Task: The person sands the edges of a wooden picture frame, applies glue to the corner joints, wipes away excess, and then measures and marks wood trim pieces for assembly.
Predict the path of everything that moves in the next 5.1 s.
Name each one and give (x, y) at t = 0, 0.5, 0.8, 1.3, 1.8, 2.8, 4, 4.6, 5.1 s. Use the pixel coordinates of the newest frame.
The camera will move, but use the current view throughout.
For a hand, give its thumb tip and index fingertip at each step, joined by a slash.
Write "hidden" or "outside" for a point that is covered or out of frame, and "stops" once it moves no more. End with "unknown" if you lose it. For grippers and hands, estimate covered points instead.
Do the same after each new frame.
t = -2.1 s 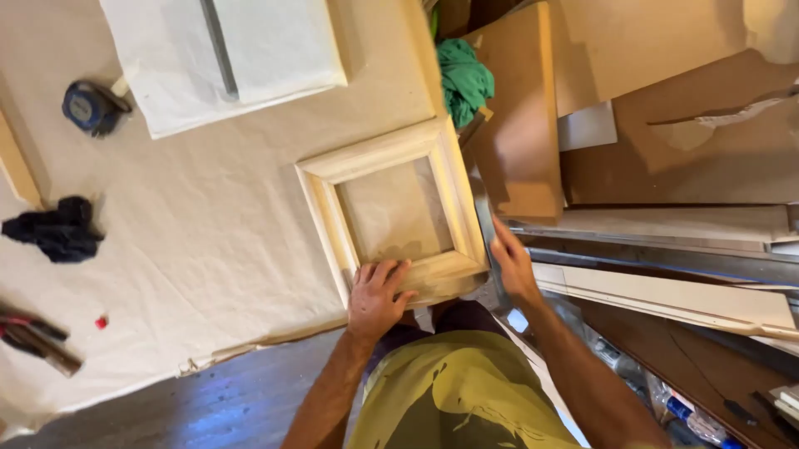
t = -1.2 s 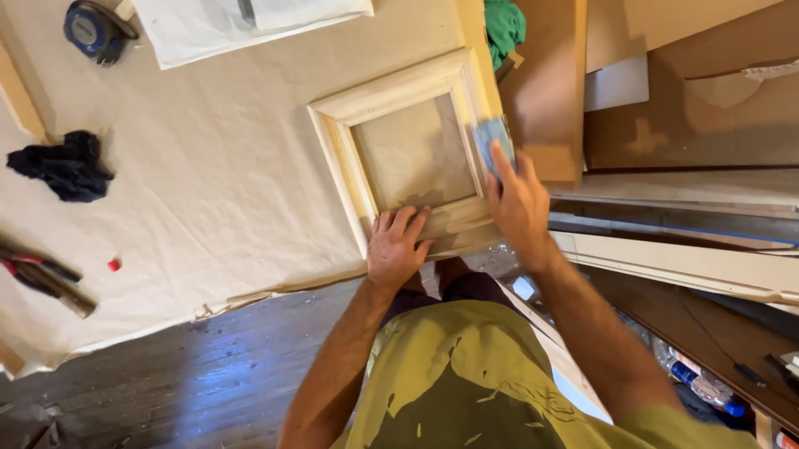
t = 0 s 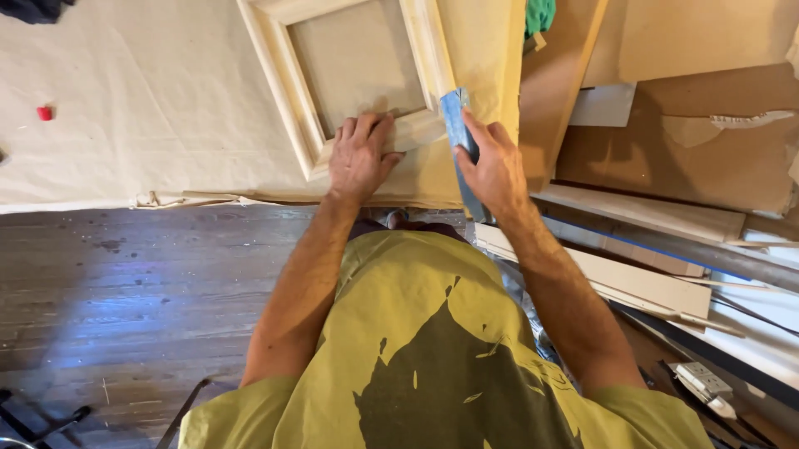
square wooden picture frame: (355, 60) (357, 63) (370, 68) (369, 72) (364, 74) (367, 71) (363, 66) (312, 87) (313, 75)
blue sanding block: (466, 153) (445, 77) (444, 64) (437, 51) (447, 65) (438, 53) hidden (443, 46) (377, 39)
left hand: (398, 160)/(391, 119) (403, 156)/(390, 114) (402, 168)/(396, 127) (399, 168)/(395, 127) (399, 168)/(392, 128) (399, 168)/(393, 130) (396, 171)/(391, 129) (384, 175)/(367, 123) (379, 160)/(364, 119)
right hand: (456, 150)/(464, 114) (444, 69)/(450, 33) (440, 52)/(450, 17) (436, 39)/(444, 4) (444, 55)/(458, 23) (440, 38)/(448, 9) unknown

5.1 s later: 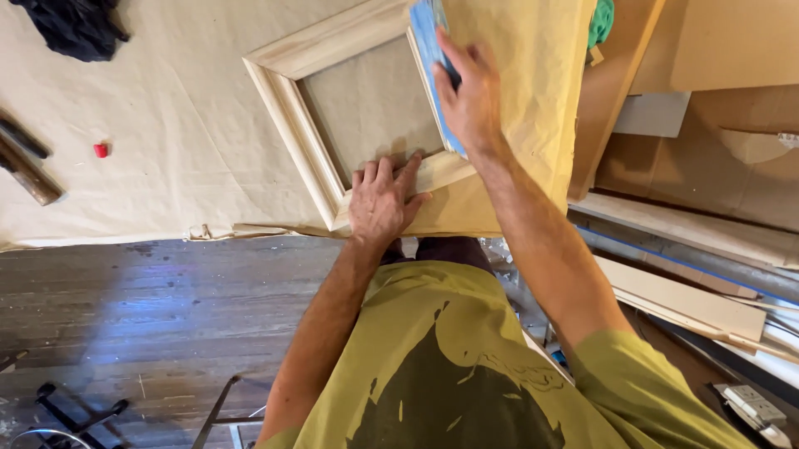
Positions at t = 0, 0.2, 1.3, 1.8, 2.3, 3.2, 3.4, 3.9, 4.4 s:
square wooden picture frame: (367, 110) (366, 107) (374, 136) (350, 116) (353, 115) (358, 120) (355, 127) (347, 118) (347, 118)
blue sanding block: (439, 77) (438, 73) hidden (429, 74) (417, 73) (420, 26) (460, 52) (487, 72) (487, 72)
left hand: (431, 195)/(417, 153) (432, 194)/(416, 153) (395, 222)/(405, 185) (409, 200)/(392, 159) (406, 206)/(395, 165) (406, 212)/(396, 170) (393, 216)/(388, 174) (340, 236)/(315, 213) (340, 235)/(324, 217)

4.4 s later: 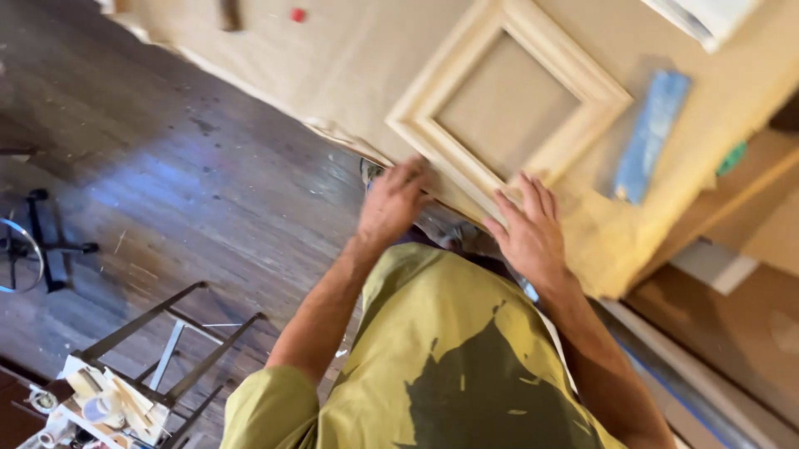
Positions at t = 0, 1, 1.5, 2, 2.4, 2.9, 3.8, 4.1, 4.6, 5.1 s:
white glue bottle with red nozzle: hidden hidden hidden outside outside outside outside outside outside (280, 3)
left hand: (433, 199)/(431, 176) (228, 1)/(228, 27) (168, 34)/(170, 46) outside outside outside outside outside outside (311, 46)/(340, 26)
right hand: (482, 220)/(496, 197) (385, 160)/(385, 153) (397, 75)/(400, 68) outside outside outside (184, 5)/outside (288, 67)/(297, 40) (344, 98)/(353, 69) (359, 132)/(377, 107)

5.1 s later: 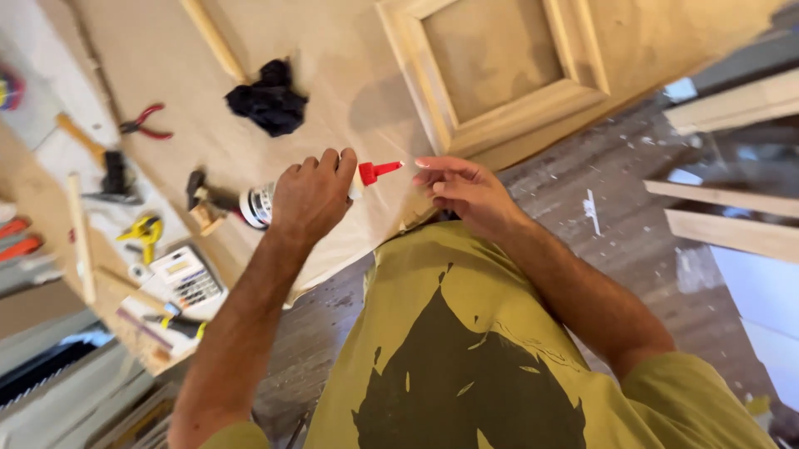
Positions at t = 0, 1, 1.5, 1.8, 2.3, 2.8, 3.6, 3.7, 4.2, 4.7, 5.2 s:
white glue bottle with red nozzle: (308, 196) (367, 167) (364, 180) stops
left hand: (346, 190)/(344, 158) (386, 155)/(340, 155) (386, 197)/(355, 199) (513, 152)/(497, 127) (508, 139)/(506, 119) (498, 145)/(508, 123) (492, 151)/(510, 124) (502, 146)/(510, 124) (513, 139)/(510, 123) (431, 221)/(432, 217) (240, 120)/(239, 108)
right hand: (433, 190)/(420, 162) (635, 101)/(594, 80) (606, 114)/(578, 76) (595, 122)/(576, 78) (603, 119)/(580, 88) (603, 122)/(581, 95) (603, 95)/(591, 76) (597, 103)/(580, 72) (604, 69)/(615, 68) (640, 135)/(647, 128) (620, 153)/(640, 173)

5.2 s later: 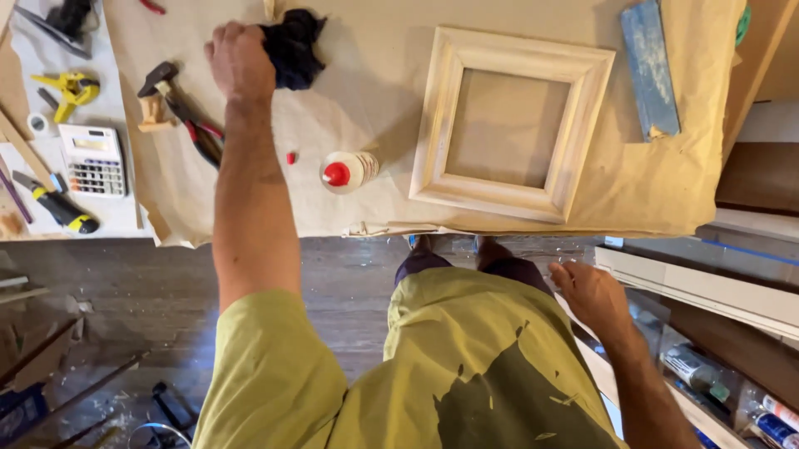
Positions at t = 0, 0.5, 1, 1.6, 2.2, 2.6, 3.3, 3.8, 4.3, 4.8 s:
black cloth: (290, 50) (474, 146) (594, 251) (550, 199) (556, 208) (548, 212) (555, 190) (557, 199) (497, 202) (555, 194)
left hand: (256, 44)/(261, 32) (452, 147)/(459, 136) (520, 243)/(527, 214) (478, 209)/(487, 188) (482, 207)/(489, 185) (483, 209)/(489, 187) (482, 210)/(488, 187) (486, 211)/(483, 175) stops
right hand: (555, 264)/(560, 287) (542, 219)/(578, 142) (622, 218)/(618, 224) (547, 217)/(548, 195) (543, 217)/(551, 205) (540, 223)/(549, 210) (543, 205)/(555, 195) (549, 214)/(554, 198) (494, 220)/(501, 207) (549, 214)/(555, 194)

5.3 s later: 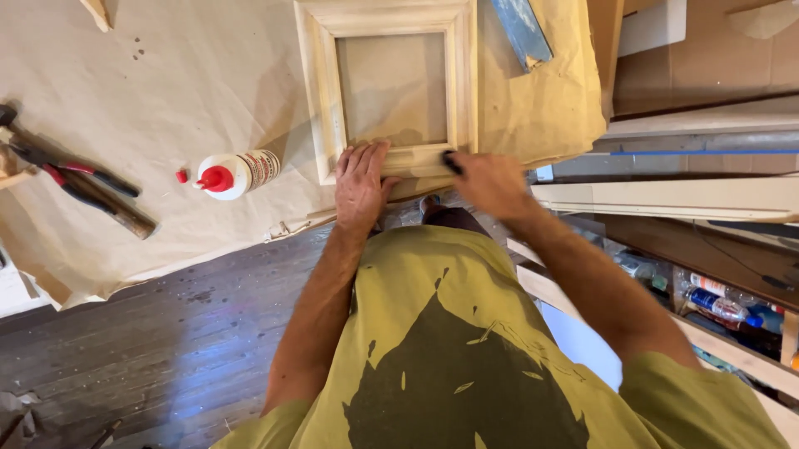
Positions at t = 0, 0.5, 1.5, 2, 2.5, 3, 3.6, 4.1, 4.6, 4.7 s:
black cloth: (453, 162) (461, 164) (470, 153) (450, 61) (452, 79) (441, 112) (448, 90) (456, 41) (458, 144) (464, 166)
right hand: (442, 179)/(450, 169) (450, 184)/(456, 173) (467, 167)/(479, 164) (446, 79)/(453, 54) (447, 65)/(447, 64) (434, 89)/(440, 91) (442, 79)/(449, 71) (452, 63)/(462, 37) (455, 161)/(460, 136) (462, 168)/(471, 157)

